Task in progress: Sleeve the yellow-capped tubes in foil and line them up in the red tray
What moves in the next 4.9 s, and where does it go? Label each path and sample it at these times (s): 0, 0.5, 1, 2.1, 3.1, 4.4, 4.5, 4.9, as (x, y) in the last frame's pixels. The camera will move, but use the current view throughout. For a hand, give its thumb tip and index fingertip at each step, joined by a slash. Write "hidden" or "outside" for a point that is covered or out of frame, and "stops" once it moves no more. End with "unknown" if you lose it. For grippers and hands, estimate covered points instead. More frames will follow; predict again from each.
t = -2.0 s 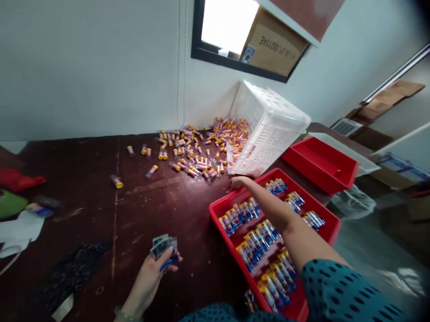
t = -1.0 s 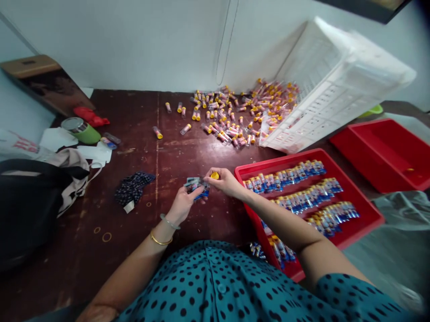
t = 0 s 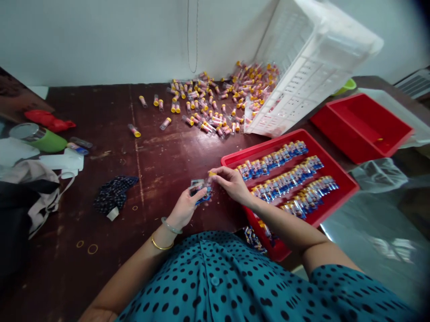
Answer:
stack of blue foil sleeves: (199, 190) (211, 188) (209, 190) (184, 177) (182, 186) (187, 188) (188, 188) (192, 187)
yellow-capped tube: (210, 181) (222, 186) (330, 181) hidden hidden hidden hidden hidden
yellow-capped tube: hidden hidden hidden (208, 152) (209, 162) (212, 170) (214, 168) (210, 177)
yellow-capped tube: hidden hidden hidden (213, 159) (226, 154) (230, 157) (234, 153) (226, 163)
left hand: (209, 189)/(210, 187) (218, 188)/(218, 185) (220, 190)/(217, 186) (192, 175)/(191, 175) (197, 191)/(193, 190) (201, 195)/(195, 191) (202, 195)/(197, 191) (205, 192)/(203, 189)
right hand: (212, 178)/(212, 175) (224, 181)/(222, 177) (326, 184)/(324, 178) (205, 155)/(205, 152) (215, 157)/(213, 153) (218, 163)/(215, 159) (220, 161)/(217, 158) (215, 171)/(213, 166)

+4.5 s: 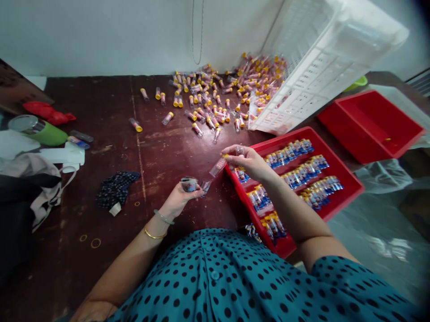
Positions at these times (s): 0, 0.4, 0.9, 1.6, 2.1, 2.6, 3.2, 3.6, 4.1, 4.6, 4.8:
stack of blue foil sleeves: (190, 185) (195, 185) (210, 190) (216, 186) (225, 188) (219, 180) (205, 186) (206, 187) (219, 189) (224, 192) (224, 189)
yellow-capped tube: (218, 166) (214, 175) (221, 188) (258, 175) (338, 180) hidden hidden hidden hidden hidden hidden
yellow-capped tube: (239, 151) (230, 161) (235, 185) (274, 169) (257, 173) (241, 176) (237, 166) (230, 178) (230, 191) (233, 195) (236, 192)
left hand: (205, 193)/(199, 189) (208, 190)/(206, 187) (222, 192)/(221, 188) (229, 186)/(228, 184) (235, 188)/(233, 185) (236, 184)/(229, 181) (219, 193)/(211, 193) (223, 195)/(216, 196) (232, 194)/(232, 190) (237, 196)/(236, 189) (238, 195)/(234, 186)
right hand: (225, 159)/(221, 155) (218, 169)/(216, 164) (223, 191)/(223, 185) (268, 169)/(263, 170) (336, 178)/(341, 180) (232, 179)/(233, 182) (237, 171)/(234, 167) (236, 177)/(234, 168) (234, 189)/(232, 186) (237, 195)/(236, 193) (241, 194)/(239, 182)

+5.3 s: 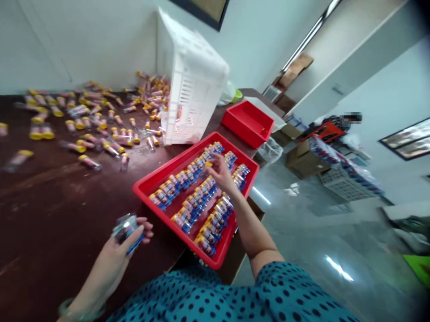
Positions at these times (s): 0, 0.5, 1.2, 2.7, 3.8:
stack of blue foil sleeves: (128, 232) (114, 241) (53, 256) (64, 256) (78, 257)
yellow-capped tube: hidden hidden (101, 209) (91, 217) (91, 229)
left hand: (145, 227)/(145, 219) (129, 231)/(133, 230) (73, 243)/(74, 243) (89, 247)/(91, 245) (101, 248)/(105, 244)
right hand: (208, 168)/(209, 158) (201, 158)/(198, 155) (98, 214)/(99, 214) (94, 205)/(91, 199) (93, 220)/(94, 210)

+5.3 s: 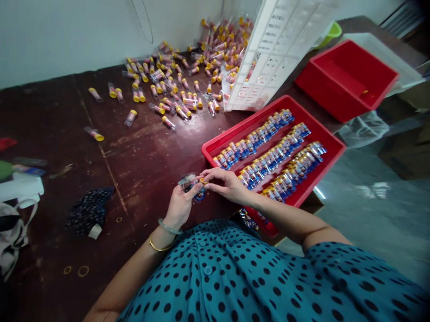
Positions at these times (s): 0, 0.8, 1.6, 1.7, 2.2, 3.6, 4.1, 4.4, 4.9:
stack of blue foil sleeves: (189, 184) (191, 173) (196, 176) (193, 176) (178, 181) (140, 178) (156, 184) (156, 184) (173, 184)
yellow-capped tube: (200, 187) (208, 179) (270, 138) (301, 131) (316, 143) hidden hidden hidden hidden
yellow-capped tube: hidden hidden hidden hidden hidden (168, 161) (174, 164) (179, 161) (184, 169)
yellow-capped tube: hidden hidden hidden hidden hidden (173, 148) (188, 153) (198, 144) (198, 158)
left hand: (203, 183)/(202, 177) (205, 171)/(206, 167) (207, 169)/(207, 169) (204, 170)/(203, 171) (191, 181)/(189, 173) (155, 172)/(154, 173) (170, 182)/(168, 184) (175, 184)/(170, 185) (184, 183)/(187, 180)
right hand: (205, 187)/(203, 184) (207, 200)/(209, 156) (269, 137)/(266, 135) (295, 131)/(294, 130) (322, 123)/(321, 119) (165, 154)/(167, 155) (178, 161)/(173, 157) (184, 150)/(182, 146) (185, 168)/(188, 165)

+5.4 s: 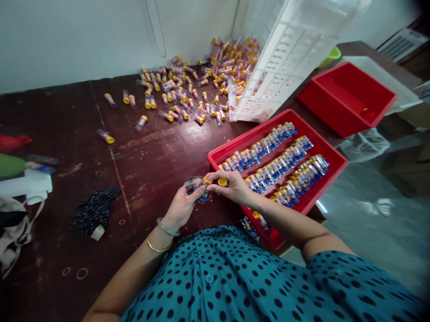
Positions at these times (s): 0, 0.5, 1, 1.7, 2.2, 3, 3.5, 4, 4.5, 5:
stack of blue foil sleeves: (195, 187) (201, 183) (208, 184) (209, 181) (204, 178) (222, 181) (230, 180) (203, 180) (172, 180) (152, 185)
yellow-capped tube: (205, 188) (286, 132) (334, 139) hidden hidden hidden hidden hidden hidden hidden
yellow-capped tube: (222, 182) (297, 137) (271, 150) (231, 169) (234, 159) (235, 181) (240, 181) (331, 150) hidden hidden
left hand: (207, 187)/(207, 181) (213, 180)/(212, 179) (223, 183)/(218, 180) (221, 180)/(219, 179) (221, 185)/(213, 181) (236, 180)/(234, 180) (243, 179)/(239, 178) (217, 180)/(213, 178) (181, 174)/(183, 175) (164, 178)/(166, 178)
right hand: (208, 189)/(207, 184) (287, 135)/(290, 125) (327, 140)/(327, 140) (219, 175)/(223, 177) (241, 152)/(234, 144) (239, 182)/(237, 176) (241, 183)/(241, 178) (335, 146)/(335, 139) (200, 111)/(201, 108) (184, 138)/(186, 134)

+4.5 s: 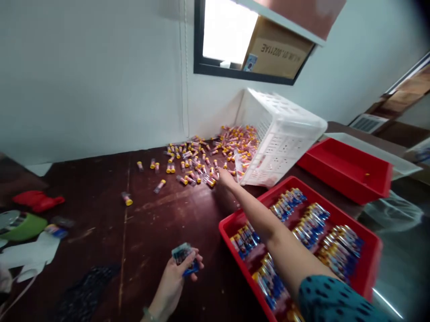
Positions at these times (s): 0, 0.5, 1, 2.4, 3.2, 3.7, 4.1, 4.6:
stack of blue foil sleeves: (185, 259) (163, 264) (171, 271) (212, 284) (238, 270) (226, 278) (228, 275) (223, 275)
yellow-capped tube: hidden (200, 201) (184, 273) (227, 290) (259, 282) (250, 245) (247, 248) hidden
yellow-capped tube: hidden (208, 195) (193, 254) (243, 275) (276, 272) (246, 230) (270, 243) (245, 265)
left hand: (196, 252)/(197, 251) (178, 256)/(179, 254) (186, 269)/(185, 265) (226, 290)/(228, 281) (251, 275)/(250, 266) (237, 274)/(237, 271) (243, 271)/(242, 271) (240, 280)/(238, 275)
right hand: (215, 178)/(216, 174) (200, 203)/(202, 199) (187, 266)/(193, 264) (230, 292)/(232, 281) (266, 280)/(260, 273) (246, 235)/(253, 234) (270, 242)/(268, 239) (244, 268)/(243, 268)

